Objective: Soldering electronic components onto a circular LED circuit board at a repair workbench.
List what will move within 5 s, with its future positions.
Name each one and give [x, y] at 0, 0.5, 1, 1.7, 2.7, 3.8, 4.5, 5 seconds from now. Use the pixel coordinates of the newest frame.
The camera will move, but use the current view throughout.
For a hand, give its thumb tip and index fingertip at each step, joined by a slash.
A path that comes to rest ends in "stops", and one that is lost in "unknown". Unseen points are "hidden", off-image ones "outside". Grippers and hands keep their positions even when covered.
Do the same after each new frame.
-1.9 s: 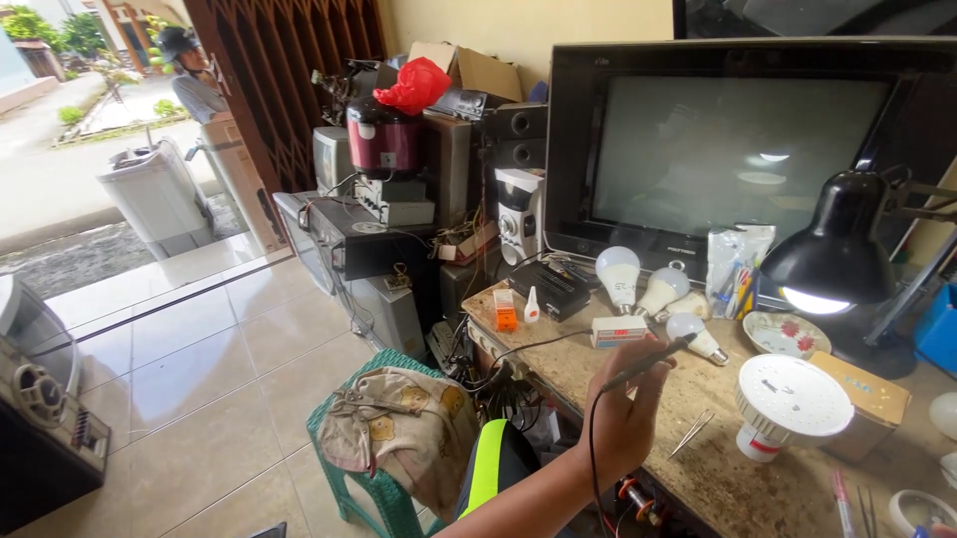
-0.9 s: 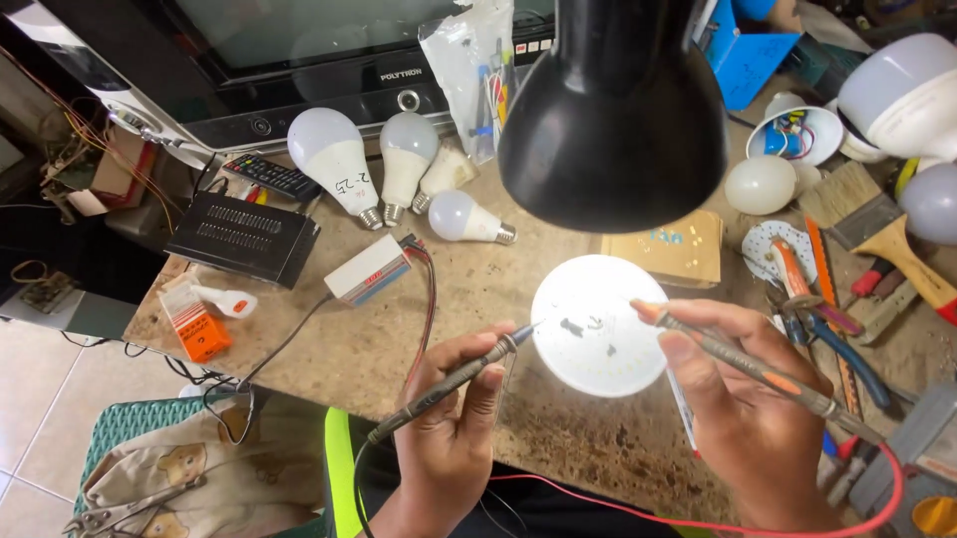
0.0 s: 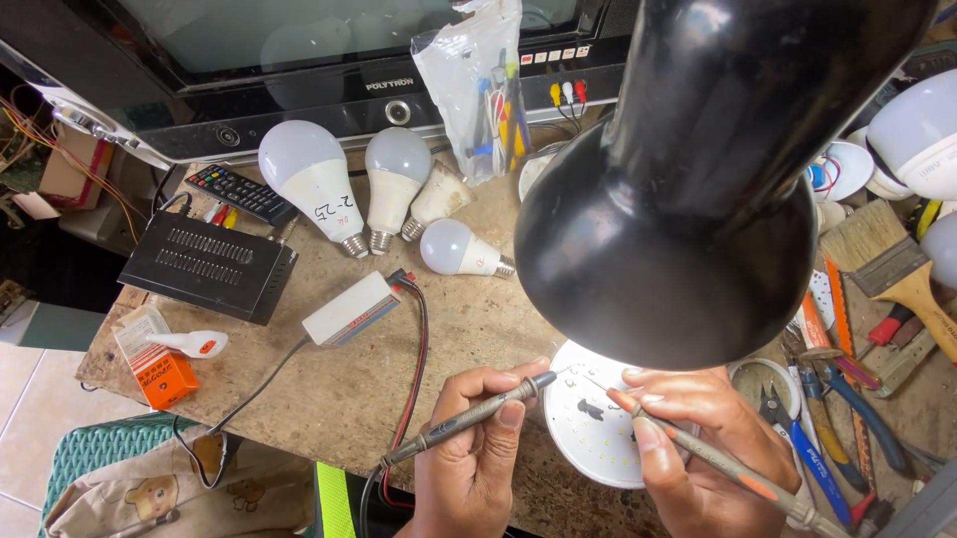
black multimeter probe: [474, 415] [456, 439] [456, 430] [467, 430] [466, 437] stops
red multimeter probe: [718, 460] [684, 474] [694, 468] [693, 468] [682, 464] [699, 477] stops
left hand: [512, 407]/[518, 389] [490, 424]/[503, 418] [488, 416]/[505, 412] [503, 411]/[514, 405] [505, 417]/[515, 407] [501, 419]/[512, 407] [496, 423]/[505, 422] [497, 423]/[507, 422]
right hand: [647, 420]/[643, 404] [633, 433]/[632, 428] [633, 429]/[634, 418] [634, 428]/[633, 417] [627, 428]/[629, 420] [628, 435]/[633, 420] stops

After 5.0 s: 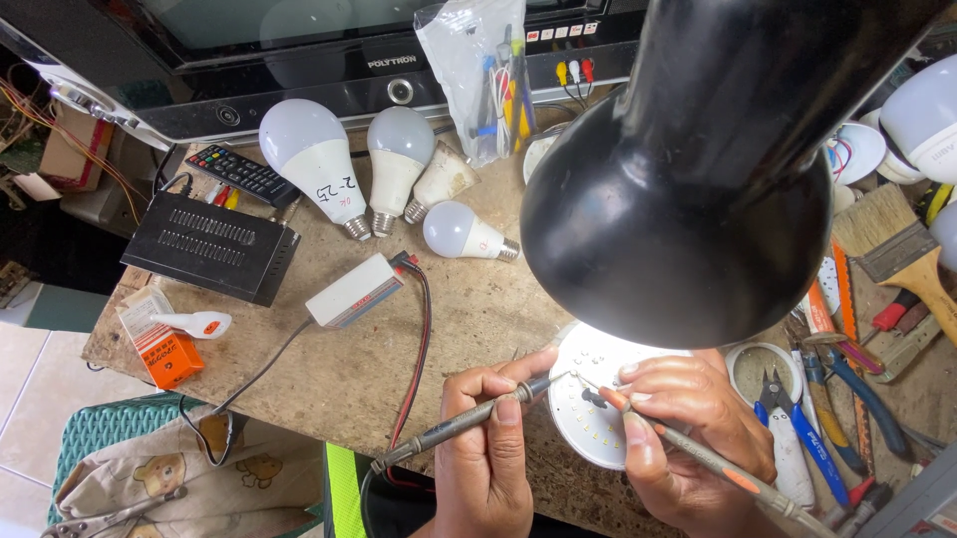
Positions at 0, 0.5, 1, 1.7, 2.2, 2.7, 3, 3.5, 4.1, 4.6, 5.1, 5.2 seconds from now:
black multimeter probe: [470, 418] [467, 419] [465, 418] [465, 421] [463, 421] [470, 430] [472, 431] [476, 431] [476, 431] [477, 427] [488, 430] [486, 430]
red multimeter probe: [706, 456] [707, 459] [705, 457] [705, 460] [726, 453] [731, 456] [730, 456] [730, 456] [725, 453] [746, 456] stops
left hand: [504, 402]/[512, 401] [503, 402]/[512, 401] [500, 402]/[509, 401] [501, 402]/[510, 401] [501, 403]/[512, 405] [514, 412]/[520, 410] [515, 412]/[522, 411] [519, 413]/[528, 410] [519, 414]/[529, 408] [517, 411]/[528, 405] [531, 414]/[540, 407] [533, 412]/[540, 407]
right hand: [636, 416]/[635, 405] [635, 416]/[637, 406] [632, 416]/[634, 407] [632, 417]/[632, 405] [662, 418]/[655, 410] [661, 420]/[655, 414] [661, 418]/[654, 412] [660, 418]/[653, 414] [656, 419]/[647, 412] [673, 420]/[666, 414] [666, 418]/[659, 415] [665, 420]/[659, 415]

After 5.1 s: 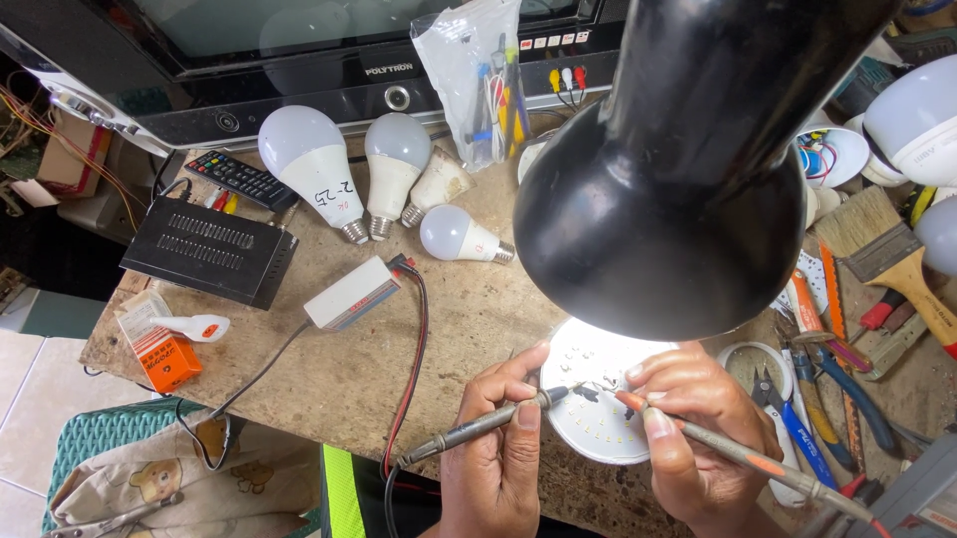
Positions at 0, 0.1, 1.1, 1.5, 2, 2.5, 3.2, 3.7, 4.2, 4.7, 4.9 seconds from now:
black multimeter probe: [483, 424] [480, 426] [451, 464] [427, 512] outside [436, 450] [452, 410] [433, 396] stops
red multimeter probe: [727, 447] [726, 447] [751, 394] [743, 371] [782, 399] outside [629, 499] stops
curved metal tweezers: hidden hidden [498, 404] [498, 404] [498, 404] [498, 404] [498, 404] [483, 411] [458, 400] [411, 393] [402, 385]
left hand: [525, 408]/[534, 402] [527, 406]/[534, 402] [506, 436]/[520, 430] [500, 461]/[514, 456] [466, 463]/[481, 447] [432, 410]/[459, 392] [508, 422]/[482, 390] [502, 408]/[489, 400] [481, 408]/[477, 404] [443, 412]/[442, 410] [440, 406]/[438, 404]
right hand: [657, 411]/[650, 409] [655, 414]/[650, 408] [680, 374]/[678, 361] [669, 353]/[669, 338] [711, 362]/[712, 354] [675, 491]/[671, 467] [672, 481]/[653, 450] [673, 420]/[676, 395] [609, 381]/[607, 363] [571, 378]/[573, 366] [567, 377]/[570, 373]

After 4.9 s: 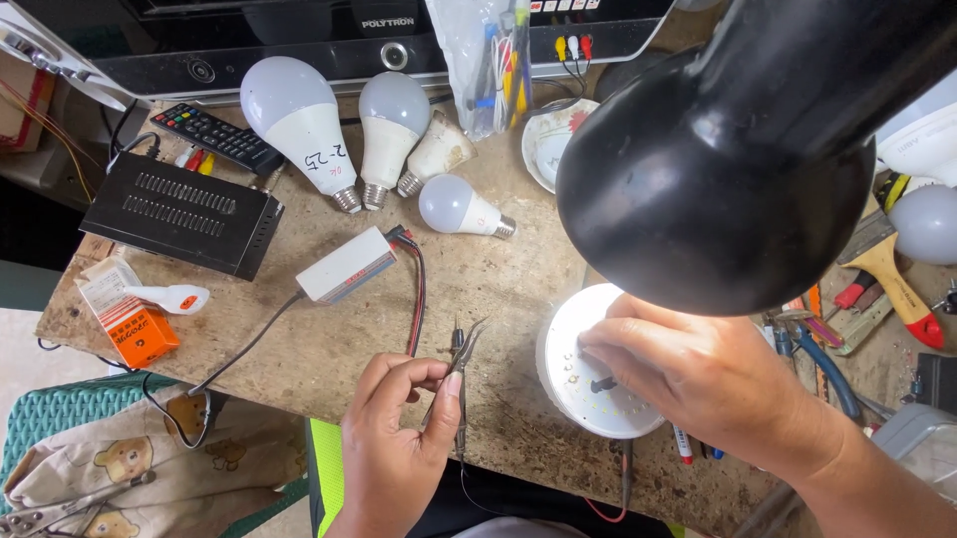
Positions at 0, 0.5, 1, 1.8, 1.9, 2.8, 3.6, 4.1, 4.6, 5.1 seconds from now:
curved metal tweezers: [461, 359] [455, 360] [443, 362] [430, 364] [428, 366] [516, 421] [615, 344] [617, 342] [599, 331] [595, 333]
left hand: [451, 381]/[448, 378] [453, 382]/[452, 384] [449, 383]/[448, 384] [446, 384]/[445, 386] [446, 385]/[445, 387] [534, 449]/[531, 437] [544, 403]/[518, 379] [557, 399]/[527, 372] [556, 398]/[528, 370] [554, 390]/[525, 367]
right hand: [592, 351]/[593, 347] [589, 350]/[591, 350] [587, 355]/[596, 360] [593, 357]/[594, 353] [591, 355]/[590, 348] [628, 456]/[613, 419] [663, 381]/[645, 338] [676, 375]/[665, 336] [657, 368]/[647, 333] [656, 367]/[647, 338]

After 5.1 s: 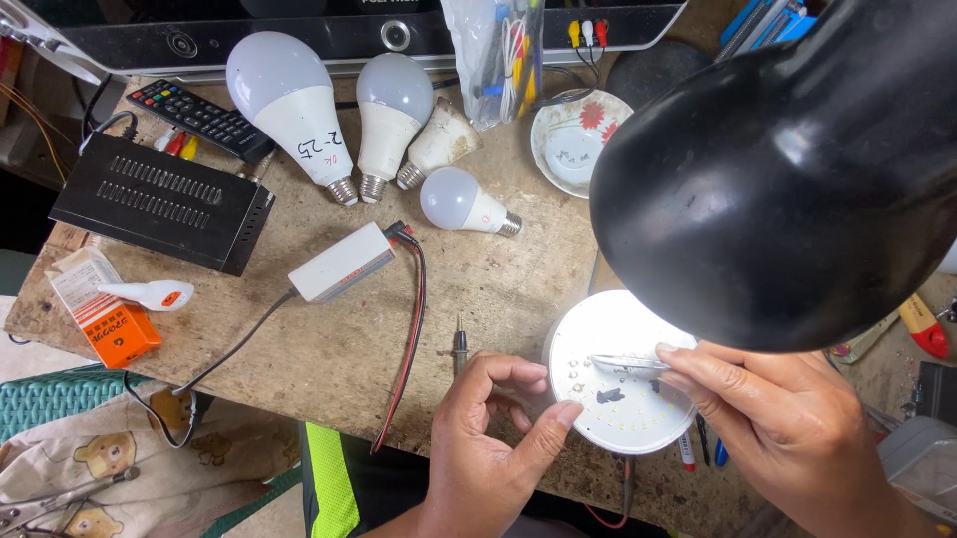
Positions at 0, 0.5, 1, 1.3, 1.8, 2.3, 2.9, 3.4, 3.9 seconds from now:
curved metal tweezers: [636, 362] [644, 374] [637, 372] [635, 372] [654, 381] [655, 382] [655, 384] [633, 367] [632, 369]
left hand: [571, 406]/[541, 380] [573, 365]/[577, 350] [585, 366]/[587, 358] [582, 367]/[583, 362] [592, 382]/[594, 368] [592, 386]/[594, 373] [596, 386]/[597, 373] [561, 355]/[567, 329] [558, 391]/[584, 355]
right hand: [679, 383]/[671, 353] [687, 392]/[681, 365] [685, 391]/[679, 364] [680, 392]/[676, 364] [702, 403]/[695, 371] [698, 402]/[694, 371] [699, 401]/[688, 374] [684, 396]/[668, 365] [685, 394]/[668, 366]

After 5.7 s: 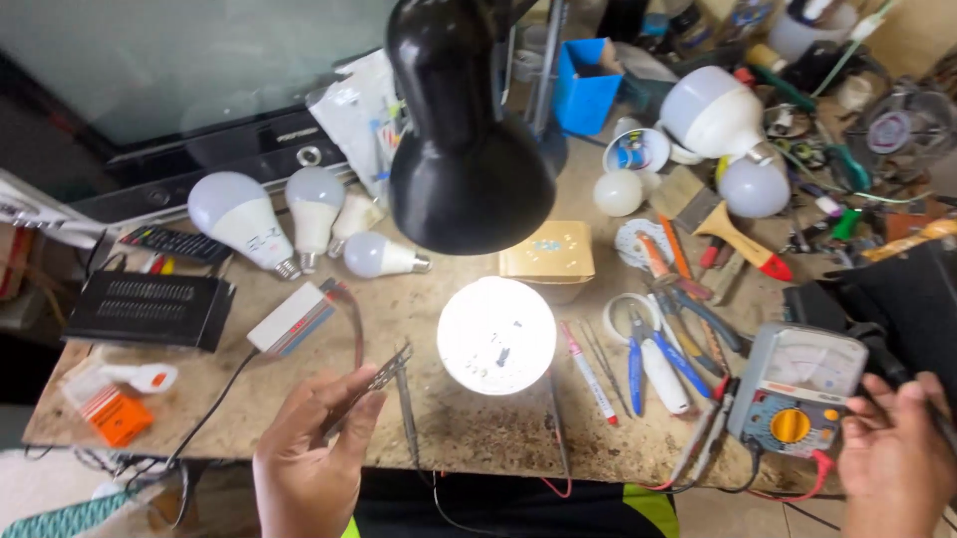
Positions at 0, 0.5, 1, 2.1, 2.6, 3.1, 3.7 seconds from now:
curved metal tweezers: [369, 386] [309, 361] [297, 316] [355, 334] [376, 356] [365, 382] [413, 344]
grey soldering iron: [897, 377] [803, 274] [682, 142] hidden hidden hidden [586, 282]
left hand: [379, 399]/[369, 371] [304, 379]/[285, 364] [283, 325]/[287, 306] [366, 339]/[367, 336] [394, 357]/[391, 346] [380, 380]/[355, 381] [414, 346]/[396, 355]

